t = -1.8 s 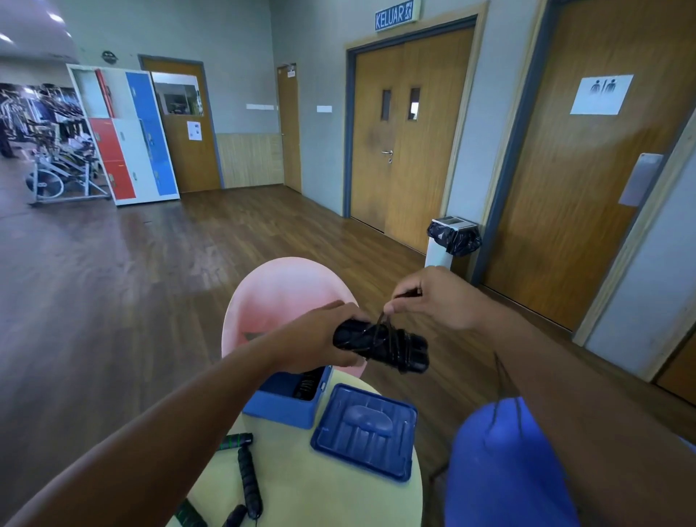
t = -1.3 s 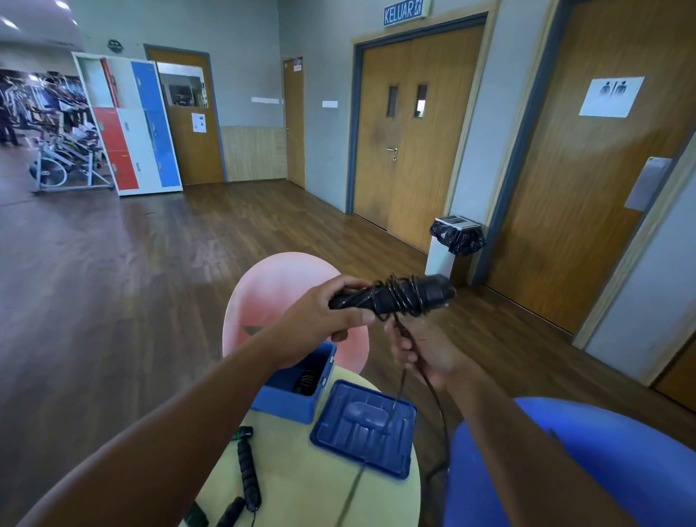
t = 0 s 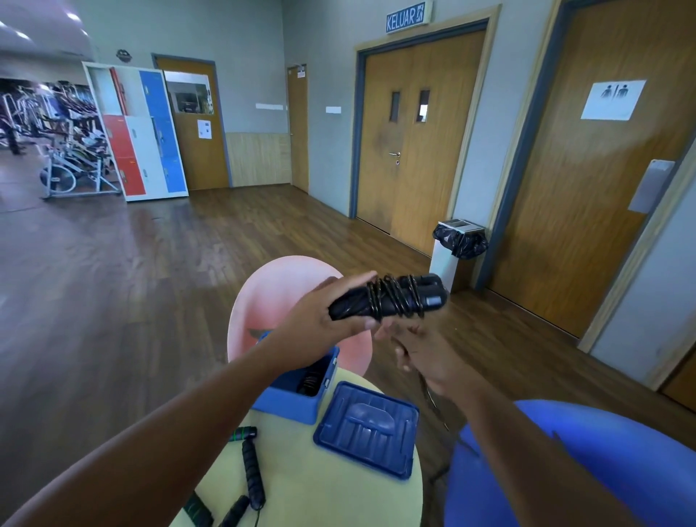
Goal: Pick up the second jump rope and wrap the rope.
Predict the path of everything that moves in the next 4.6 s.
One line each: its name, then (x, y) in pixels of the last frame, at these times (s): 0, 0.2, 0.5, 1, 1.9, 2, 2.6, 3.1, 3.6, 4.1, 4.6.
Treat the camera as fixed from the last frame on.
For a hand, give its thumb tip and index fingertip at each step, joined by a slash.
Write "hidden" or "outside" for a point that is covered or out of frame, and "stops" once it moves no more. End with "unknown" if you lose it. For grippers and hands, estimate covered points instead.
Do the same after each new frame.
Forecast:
black jump rope: (387, 298) (355, 278) (346, 313) (406, 346) (358, 321) (357, 324) (352, 349) (361, 356) (366, 357) (352, 355) (359, 358)
left hand: (371, 321)/(373, 275) (343, 297)/(340, 258) (334, 330)/(323, 296) (379, 357)/(383, 315) (379, 348)/(370, 308) (375, 346)/(370, 299) (375, 353)/(373, 309) (375, 346)/(380, 301) (378, 344)/(382, 310) (373, 336)/(367, 324) (381, 339)/(364, 328)
right hand: (387, 325)/(380, 339) (374, 346)/(371, 361) (377, 340)/(380, 355) (396, 312)/(404, 325) (381, 321)/(372, 316) (391, 305)/(385, 305) (380, 312)/(384, 320) (400, 312)/(390, 319) (401, 312)/(406, 324) (388, 323)/(381, 328) (400, 300)/(391, 289)

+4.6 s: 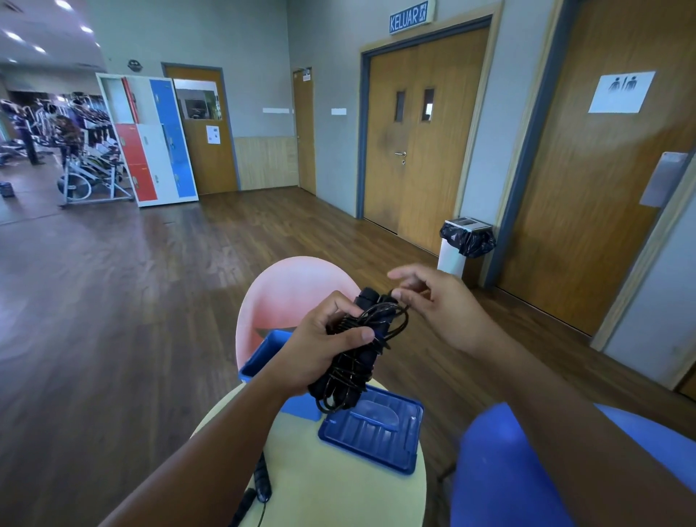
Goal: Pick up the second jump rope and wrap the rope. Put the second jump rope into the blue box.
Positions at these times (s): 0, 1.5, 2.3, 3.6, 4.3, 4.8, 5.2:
black jump rope: (353, 350) (364, 313) (390, 351) (391, 343) (379, 356) (321, 352) (294, 336)
left hand: (375, 332)/(358, 321) (363, 282)/(371, 273) (388, 293)/(390, 306) (352, 303)/(354, 326) (342, 327)/(354, 341) (284, 311)/(297, 332) (271, 317)/(275, 328)
right hand: (394, 294)/(385, 283) (389, 267)/(363, 276) (411, 304)/(390, 311) (410, 338)/(398, 338) (406, 342)/(406, 349) (353, 352)/(345, 352) (322, 337)/(310, 336)

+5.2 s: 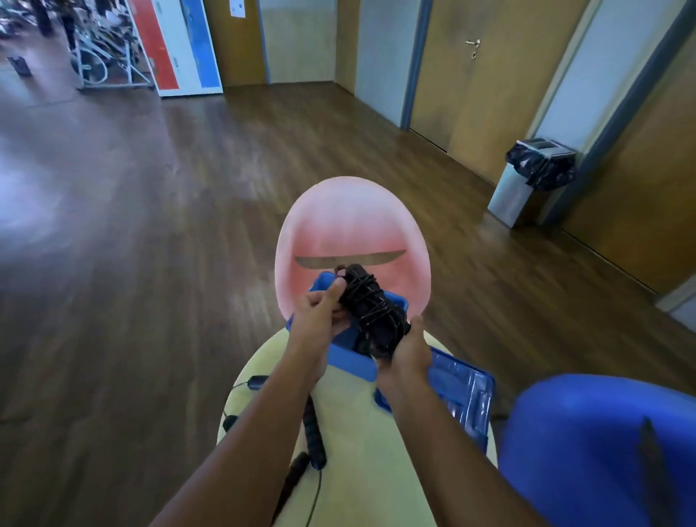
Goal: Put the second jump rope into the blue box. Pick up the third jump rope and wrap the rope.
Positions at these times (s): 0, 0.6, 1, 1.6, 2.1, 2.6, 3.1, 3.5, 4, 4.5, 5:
black jump rope: (372, 310) (351, 295) (340, 316) (345, 335) stops
black jump rope: (307, 451) (307, 451) (307, 451) (307, 451) (307, 451) (307, 451) (302, 452) (300, 449) (296, 432) (325, 413) (367, 392)
left hand: (343, 283)/(348, 298) (348, 292)/(339, 282) (338, 314)/(334, 304) (344, 329)/(335, 322) (335, 315)/(336, 321) (301, 400)/(304, 394) (275, 511)/(272, 483) (264, 514)/(266, 485) (262, 470)/(256, 444) (299, 489)/(290, 455) (309, 444)/(377, 370)
right hand: (408, 313)/(392, 311) (393, 320)/(388, 331) (386, 343)/(392, 338) (387, 341)/(394, 336) (390, 347)/(394, 348) (383, 399)/(381, 409) (344, 457)/(340, 462) (310, 456)/(322, 466) (304, 491)/(300, 475) (321, 477)/(308, 469) (371, 461)/(369, 448)

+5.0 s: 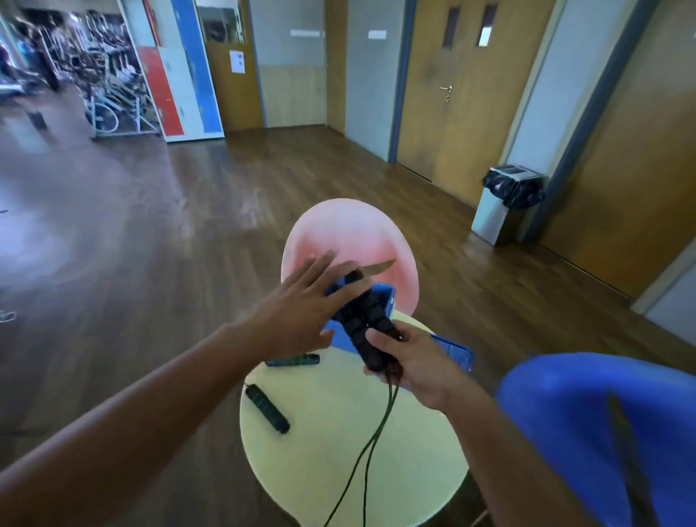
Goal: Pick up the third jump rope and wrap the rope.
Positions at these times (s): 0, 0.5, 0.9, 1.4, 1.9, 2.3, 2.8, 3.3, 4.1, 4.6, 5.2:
black jump rope: (362, 323) (398, 304) (409, 290) (371, 274) (341, 205) (357, 185) (412, 271) (393, 179) (451, 250) (397, 186) (456, 244)
left hand: (324, 338)/(366, 280) (392, 312)/(401, 281) (409, 310)/(405, 303) (391, 275)/(389, 276) (366, 194)/(368, 197) (375, 176)/(352, 188) (412, 257)/(413, 254) (398, 166)/(388, 169) (419, 264)/(451, 216) (381, 210)/(383, 171) (420, 252)/(446, 208)
right hand: (364, 333)/(363, 332) (442, 329)/(433, 302) (460, 273)/(458, 283) (414, 275)/(412, 282) (417, 257)/(414, 271) (422, 281)/(422, 286) (449, 227)/(450, 230) (443, 240)/(429, 249) (471, 222)/(467, 228) (450, 229)/(440, 237) (468, 219)/(472, 229)

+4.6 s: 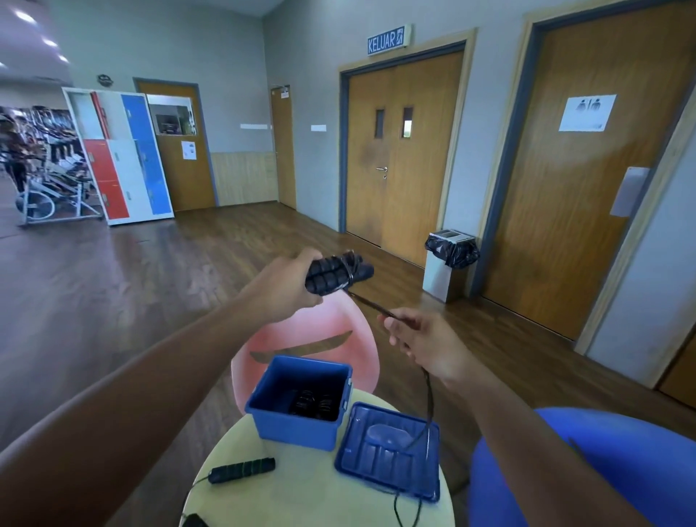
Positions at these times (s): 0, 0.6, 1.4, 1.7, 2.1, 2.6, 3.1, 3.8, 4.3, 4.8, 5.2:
black jump rope: (337, 273) (396, 328) (361, 331) (399, 333) (354, 255) (379, 336) (404, 292) (369, 317) (386, 333) (352, 327) (350, 322)
left hand: (321, 302)/(320, 264) (356, 352)/(377, 306) (343, 352)/(351, 320) (366, 361)/(378, 312) (350, 280)/(339, 259) (353, 355)/(366, 320) (375, 322)/(379, 290) (361, 338)/(349, 306) (360, 338)/(347, 300) (352, 330)/(365, 317) (369, 339)/(372, 305)
right hand: (387, 319)/(378, 328) (401, 310)/(405, 321) (396, 292)/(392, 302) (407, 292)/(402, 302) (392, 334)/(383, 345) (401, 293)/(396, 296) (408, 325)/(405, 344) (393, 329)/(394, 341) (375, 297)/(383, 309) (369, 302)/(374, 289) (367, 302)/(363, 289)

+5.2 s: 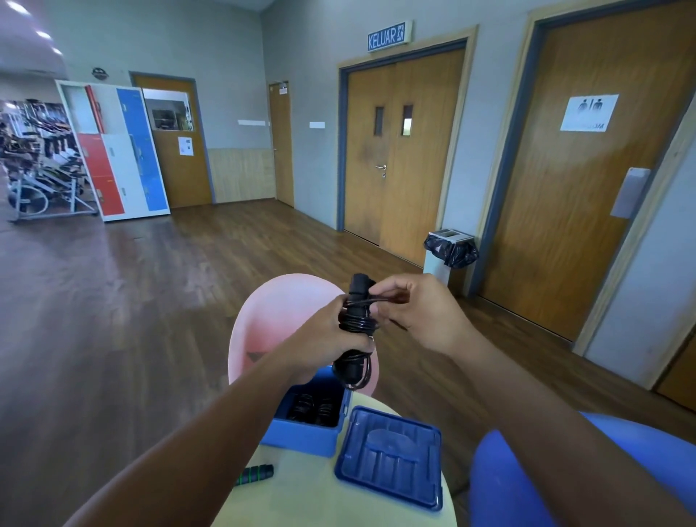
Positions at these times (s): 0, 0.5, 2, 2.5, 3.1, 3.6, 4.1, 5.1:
black jump rope: (356, 329) (360, 334) (364, 338) (367, 349) (369, 318) (368, 315) (371, 326) (371, 327)
left hand: (376, 347)/(378, 311) (391, 336)/(378, 307) (380, 323)/(378, 296) (381, 334)/(388, 306) (372, 301)/(368, 252) (371, 270)/(385, 292) (358, 268)/(378, 294) (352, 312)/(359, 329)
right hand: (373, 307)/(369, 294) (377, 296)/(385, 295) (409, 281)/(403, 288) (414, 293)/(413, 302) (390, 299)/(390, 305) (392, 268)/(375, 292) (393, 277)/(369, 296) (405, 291)/(382, 307)

